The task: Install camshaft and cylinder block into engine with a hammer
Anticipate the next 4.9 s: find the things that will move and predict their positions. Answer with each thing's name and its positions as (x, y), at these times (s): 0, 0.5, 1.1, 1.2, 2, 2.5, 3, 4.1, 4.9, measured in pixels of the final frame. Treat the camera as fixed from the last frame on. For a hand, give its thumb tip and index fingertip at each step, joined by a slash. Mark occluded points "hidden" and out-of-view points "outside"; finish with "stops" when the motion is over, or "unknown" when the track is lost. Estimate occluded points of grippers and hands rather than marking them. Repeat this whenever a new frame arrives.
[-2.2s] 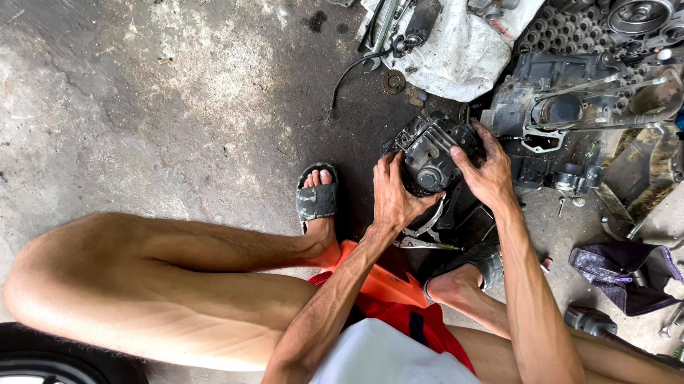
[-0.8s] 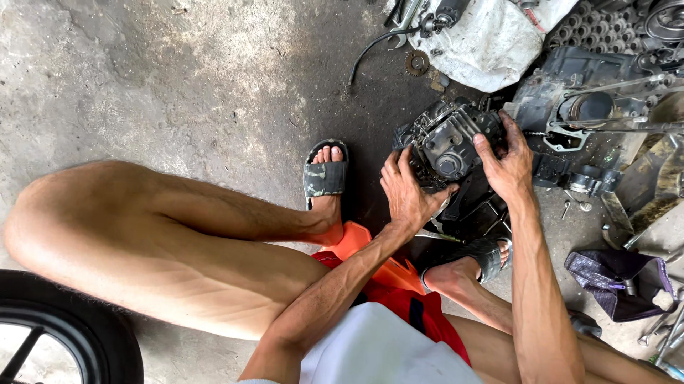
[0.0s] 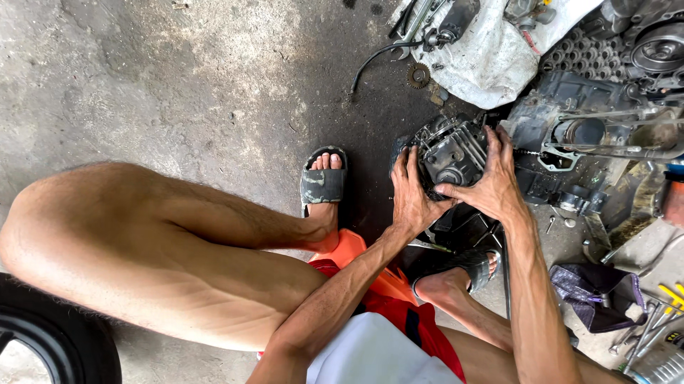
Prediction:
dark finned cylinder head: (451, 157) (448, 159) (441, 152) (440, 153) (478, 157) (482, 149) (485, 158) (494, 159) (492, 156)
left hand: (455, 199)/(417, 147) (447, 203)/(410, 153) (432, 193)/(408, 149) (430, 190)/(406, 149) (493, 178)/(456, 129) (497, 176)/(486, 111) (503, 177)/(495, 117) (513, 180)/(501, 124) (507, 178)/(494, 130)
right hand: (434, 190)/(485, 124) (433, 196)/(482, 131) (428, 192)/(469, 129) (426, 190)/(467, 128) (494, 180)/(481, 179) (444, 200)/(469, 188) (447, 204)/(474, 189) (452, 196)/(463, 194) (452, 194)/(463, 189)

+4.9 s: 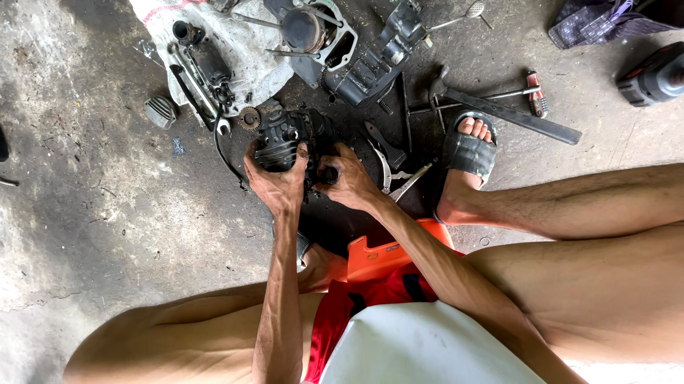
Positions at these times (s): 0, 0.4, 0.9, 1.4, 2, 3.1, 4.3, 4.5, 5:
dark finned cylinder head: (286, 143) (285, 143) (282, 142) (282, 144) (281, 146) (274, 160) (259, 162) (261, 167) (260, 168)
left hand: (305, 146)/(256, 140) (304, 147)/(258, 141) (303, 148)/(255, 140) (305, 148)/(255, 141) (302, 150)/(244, 145) (304, 186)/(305, 185) (296, 190)/(292, 182) (238, 144)/(243, 141) (275, 130)/(256, 116)
right hand: (315, 188)/(318, 173) (325, 131)/(322, 121) (306, 119)/(305, 114) (309, 120)/(306, 111) (294, 119)/(291, 114) (323, 166)/(318, 166) (304, 184)/(303, 183) (301, 162)/(304, 179) (276, 168)/(298, 152)

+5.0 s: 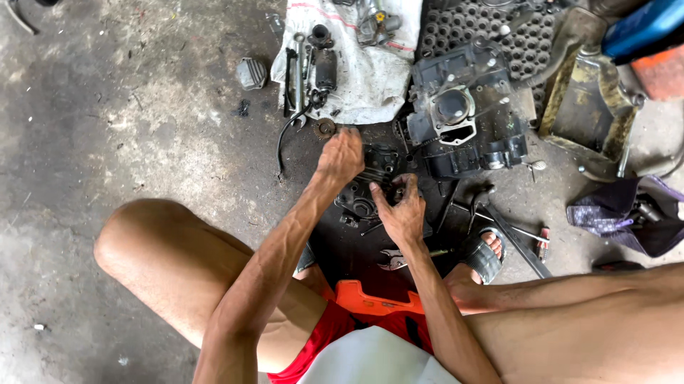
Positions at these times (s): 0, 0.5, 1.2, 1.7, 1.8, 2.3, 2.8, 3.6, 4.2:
left hand: (359, 153)/(353, 134) (367, 137)/(358, 144) (348, 202)/(340, 198) (347, 202)/(338, 199) (343, 193)/(337, 198) (398, 200)/(388, 182) (395, 188)/(353, 153) (387, 176)/(358, 151) (389, 180)/(352, 165)
right hand: (374, 186)/(395, 184) (415, 176)/(398, 184) (401, 173)/(394, 188) (372, 177)/(389, 191) (370, 177)/(388, 191) (410, 168)/(397, 187) (415, 178)/(402, 191) (397, 181)/(393, 197) (397, 181)/(390, 198)

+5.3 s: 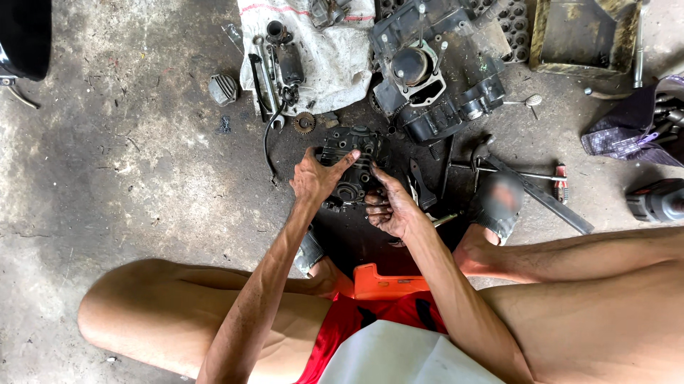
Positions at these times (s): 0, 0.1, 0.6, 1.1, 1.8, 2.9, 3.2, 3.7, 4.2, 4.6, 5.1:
left hand: (354, 152)/(321, 152) (355, 151)/(321, 151) (352, 146)/(318, 146) (355, 148)/(330, 151) (340, 154)/(324, 155) (392, 132)/(371, 139) (390, 137)/(364, 134) (396, 132)/(370, 134) (404, 121)/(372, 137) (398, 117)/(374, 132) (386, 161)/(339, 133)
right hand: (370, 163)/(382, 191) (368, 163)/(381, 192) (354, 161)/(366, 189) (350, 167)/(355, 185) (342, 175)/(361, 196) (346, 188)/(362, 199) (347, 192)/(356, 197) (348, 188)/(359, 198) (349, 183)/(364, 201) (392, 175)/(391, 181) (386, 163)/(387, 166)

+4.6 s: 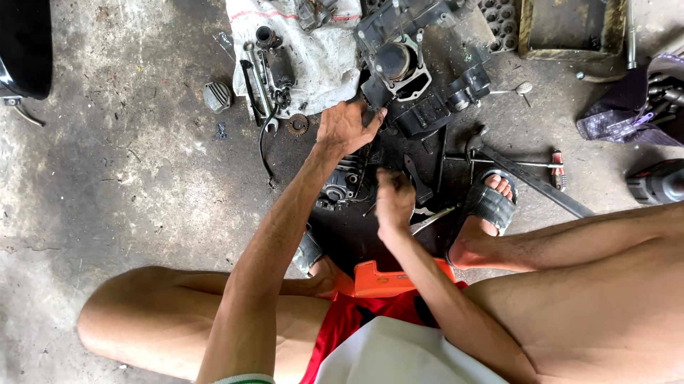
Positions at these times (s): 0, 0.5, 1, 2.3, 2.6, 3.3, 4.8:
dark finned cylinder head: (344, 174) (349, 157) (337, 161) (337, 172) (331, 173) (325, 177) (320, 181)
left hand: (382, 112)/(360, 128) (371, 155)/(325, 131) (335, 141)/(313, 128) (333, 180)/(322, 177) (322, 181)/(318, 178) (331, 192)/(318, 177) (325, 201)/(298, 184)
right hand: (379, 169)/(379, 176) (374, 158)/(377, 162) (365, 150)/(372, 168) (346, 160)/(363, 167) (332, 158)/(359, 161) (320, 123)/(334, 128) (329, 115)/(343, 134)

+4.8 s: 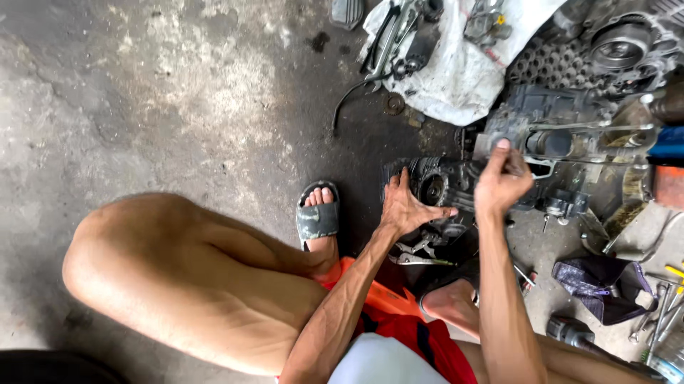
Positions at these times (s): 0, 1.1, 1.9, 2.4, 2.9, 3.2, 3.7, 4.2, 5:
dark finned cylinder head: (447, 190) (434, 185) (425, 185) (426, 185) (420, 188) (421, 187) (431, 184) (430, 182) (437, 180)
left hand: (453, 215)/(403, 169) (436, 204)/(386, 173) (404, 204)/(391, 215) (430, 219)/(396, 208) (419, 223)/(400, 211) (403, 220)/(395, 210) (413, 177)/(410, 178) (412, 181)/(413, 193) (416, 173)/(415, 190)
right hand: (500, 146)/(486, 166) (460, 158)/(466, 167) (437, 131)/(447, 135) (443, 133)/(448, 137) (439, 178)/(460, 197) (437, 191)/(459, 204) (441, 192)/(460, 206) (454, 189)/(466, 221) (455, 198)/(452, 228)

